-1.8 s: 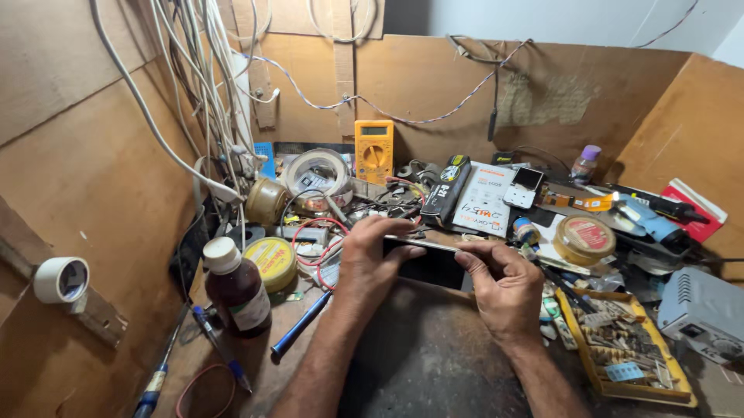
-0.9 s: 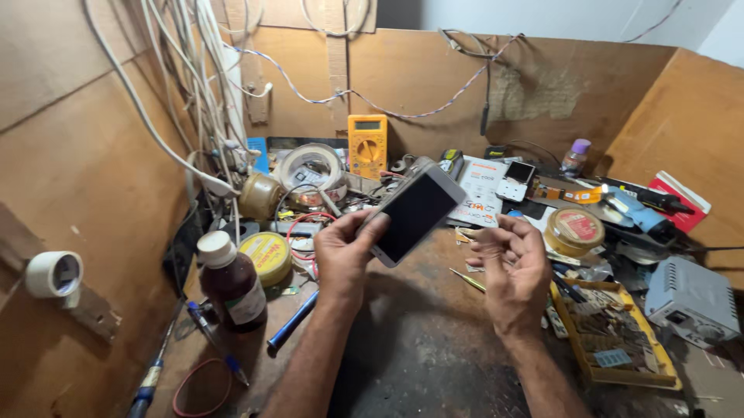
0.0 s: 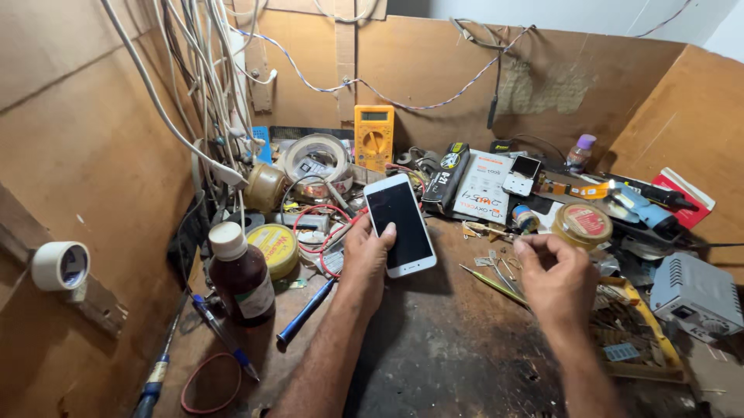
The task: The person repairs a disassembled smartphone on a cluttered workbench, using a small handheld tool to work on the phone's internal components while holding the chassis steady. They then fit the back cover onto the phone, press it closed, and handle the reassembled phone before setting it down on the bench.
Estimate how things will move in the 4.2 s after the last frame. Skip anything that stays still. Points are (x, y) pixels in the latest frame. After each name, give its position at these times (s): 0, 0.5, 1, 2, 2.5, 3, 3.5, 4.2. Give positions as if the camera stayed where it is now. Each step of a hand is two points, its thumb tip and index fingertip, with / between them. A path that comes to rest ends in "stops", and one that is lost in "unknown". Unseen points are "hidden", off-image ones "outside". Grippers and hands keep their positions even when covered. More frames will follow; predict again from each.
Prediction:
white smartphone with black screen: (400, 225) (394, 219) (398, 219) (391, 220) (383, 221) (380, 224) (393, 226) (385, 220)
yellow-green precision screwdriver: (496, 287) (486, 311) (435, 320) stops
small metal prying blade: hidden hidden hidden (476, 221) (427, 234) (428, 238) (431, 231) hidden
metal tweezers: (511, 286) (488, 285) (507, 303) stops
left hand: (394, 226)/(395, 208) (388, 205)/(397, 207) (376, 196)/(403, 203) (401, 197)/(404, 204) (395, 208)/(389, 206) (378, 204)/(382, 204) (367, 196)/(398, 201) (374, 202)/(392, 205)
right hand: (520, 243)/(525, 245) (491, 266)/(500, 261) (500, 254)/(504, 245) (480, 221)/(487, 216) (434, 235)/(432, 226) (435, 241)/(426, 227) (431, 236)/(435, 236) (396, 227)/(414, 231)

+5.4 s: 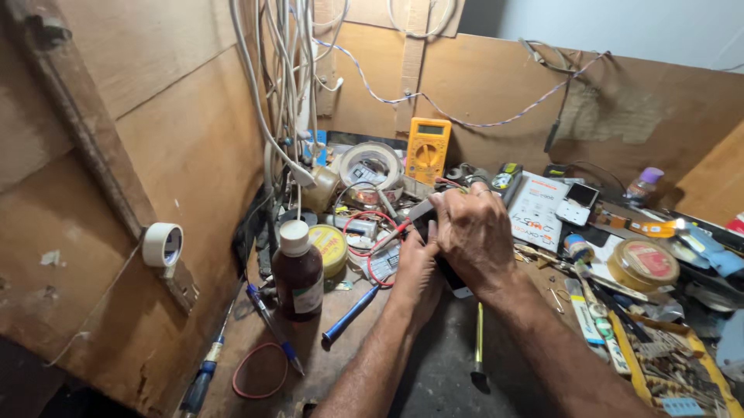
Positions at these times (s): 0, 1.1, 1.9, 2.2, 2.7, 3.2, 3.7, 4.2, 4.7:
white smartphone with black screen: (436, 242) (438, 245) (435, 239) (428, 236) (434, 240) (431, 239) (422, 235) stops
small metal prying blade: hidden hidden hidden (474, 282) (471, 282) (479, 248) (467, 254) (471, 253) (470, 259)
left hand: (438, 222)/(450, 219) (417, 215)/(434, 221) (434, 218)/(444, 220) (439, 216)/(439, 210) (444, 222)/(451, 215) (441, 223)/(442, 222) (430, 219)/(420, 213) (435, 221)/(426, 208) (442, 223)/(424, 205)
right hand: (432, 201)/(448, 211) (457, 285)/(471, 292) (463, 271)/(478, 277) (508, 263)/(507, 262) (468, 283)/(483, 276) (482, 258)/(477, 245) (470, 260)/(469, 253) (473, 259)/(472, 255) (470, 265)/(475, 258)

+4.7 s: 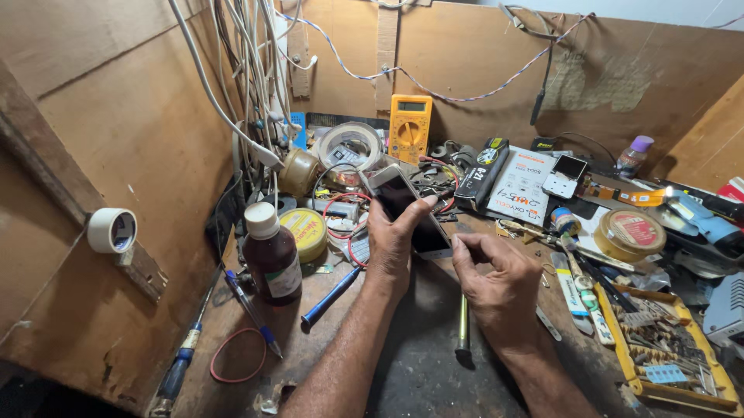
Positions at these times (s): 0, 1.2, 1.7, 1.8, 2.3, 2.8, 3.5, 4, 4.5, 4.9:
small metal prying blade: (455, 237) hidden (487, 246) (480, 251) (464, 234) hidden hidden hidden hidden (476, 220)
left hand: (426, 202)/(409, 185) (414, 199)/(393, 184) (439, 205)/(402, 184) (431, 200)/(394, 182) (422, 204)/(394, 183) (413, 201)/(402, 194) (423, 212)/(398, 191) (421, 208)/(397, 195) (417, 209)/(397, 198) (403, 198)/(408, 204)
right hand: (456, 244)/(461, 236) (444, 246)/(448, 226) (495, 219)/(496, 226) (491, 219)/(494, 223) (467, 233)/(462, 219) (439, 244)/(445, 232) (440, 248)/(456, 252) (440, 246)/(455, 247) (436, 244)/(451, 243) (477, 225)/(474, 213)

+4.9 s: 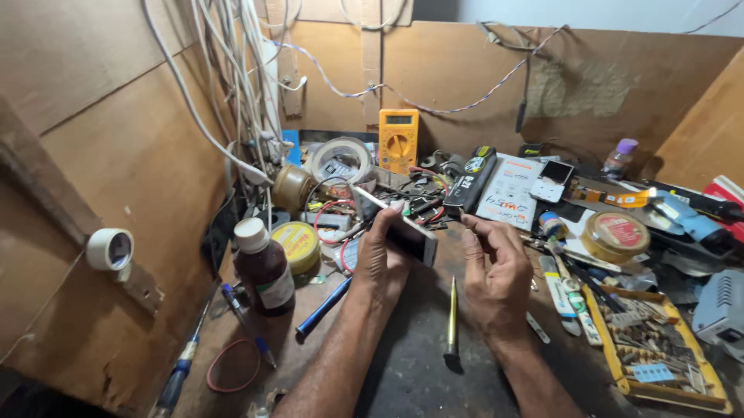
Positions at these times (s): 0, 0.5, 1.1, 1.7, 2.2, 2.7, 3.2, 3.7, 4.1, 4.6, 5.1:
small metal prying blade: (464, 226) hidden hidden (463, 231) (450, 237) (449, 239) (443, 243) (443, 247) hidden hidden hidden
left hand: (395, 208)/(401, 213) (403, 208)/(407, 217) (375, 194)/(390, 202) (404, 205)/(394, 197) (418, 215)/(396, 188) (423, 214)/(394, 187) (427, 215)/(394, 182) (435, 219)/(394, 181) (413, 209)/(383, 186) (419, 211)/(395, 207) (417, 209)/(391, 203)
right hand: (466, 231)/(464, 220) (437, 249)/(444, 237) (438, 254)/(442, 235) (466, 233)/(465, 219) (453, 240)/(453, 234) (454, 242)/(451, 242) (449, 244)/(447, 243) (447, 253)/(445, 247) (439, 251)/(448, 229) stops

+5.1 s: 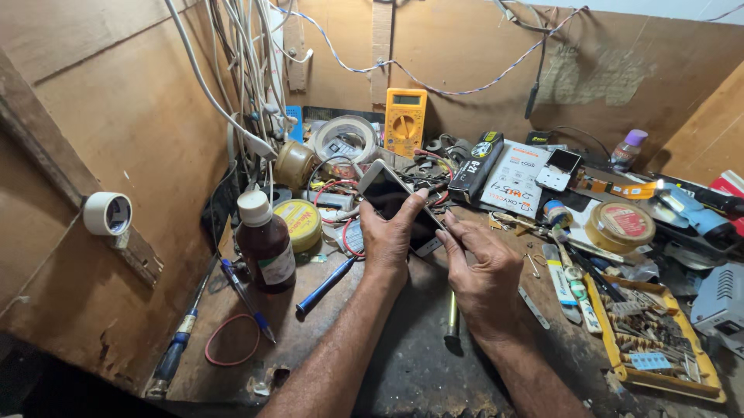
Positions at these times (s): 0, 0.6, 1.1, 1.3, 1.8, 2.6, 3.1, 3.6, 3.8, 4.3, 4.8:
white smartphone with black screen: (402, 209) (402, 202) (399, 204) (404, 206) (403, 204) (401, 200) (392, 197) (392, 197) (392, 198) (393, 198) (401, 201)
small metal prying blade: hidden (484, 214) (461, 222) (461, 221) (457, 219) (456, 224) (450, 236) hidden hidden hidden (456, 213)
left hand: (421, 193)/(394, 186) (429, 193)/(387, 171) (416, 202)/(397, 174) (413, 203)/(394, 170) (418, 201)/(402, 178) (420, 197)/(395, 176) (412, 191)/(383, 170) (412, 191)/(382, 171) (411, 191)/(382, 171) (411, 191)/(383, 173) (429, 196)/(390, 177)
right hand: (440, 234)/(446, 214) (492, 210)/(496, 211) (464, 225)/(463, 209) (467, 225)/(461, 211) (464, 224)/(460, 224) (458, 227)/(452, 229) (454, 238)/(457, 234) (424, 244)/(432, 234) (425, 245)/(437, 238) (426, 245)/(436, 236) (463, 218)/(468, 213)

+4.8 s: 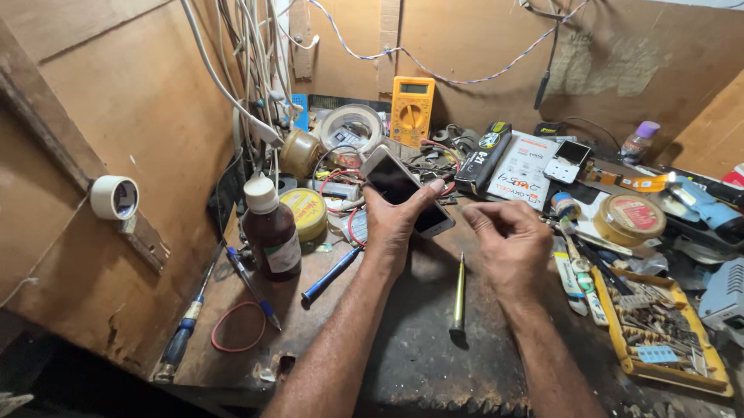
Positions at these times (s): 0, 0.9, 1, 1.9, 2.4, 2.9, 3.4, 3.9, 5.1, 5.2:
left hand: (436, 187)/(395, 168) (440, 189)/(393, 166) (439, 190)/(396, 167) (441, 190)/(399, 169) (444, 190)/(403, 172) (450, 192)/(390, 166) (438, 184)/(395, 185) (436, 183)/(391, 183) (427, 188)/(397, 183) (430, 187)/(399, 187)
right hand: (469, 209)/(474, 204) (462, 213)/(463, 214) (461, 213)/(462, 213) (459, 212)/(461, 213) (459, 216)/(462, 217) (456, 217)/(461, 215) (450, 221)/(459, 200) (448, 223)/(457, 203) (442, 228)/(450, 208) (445, 226)/(451, 210)

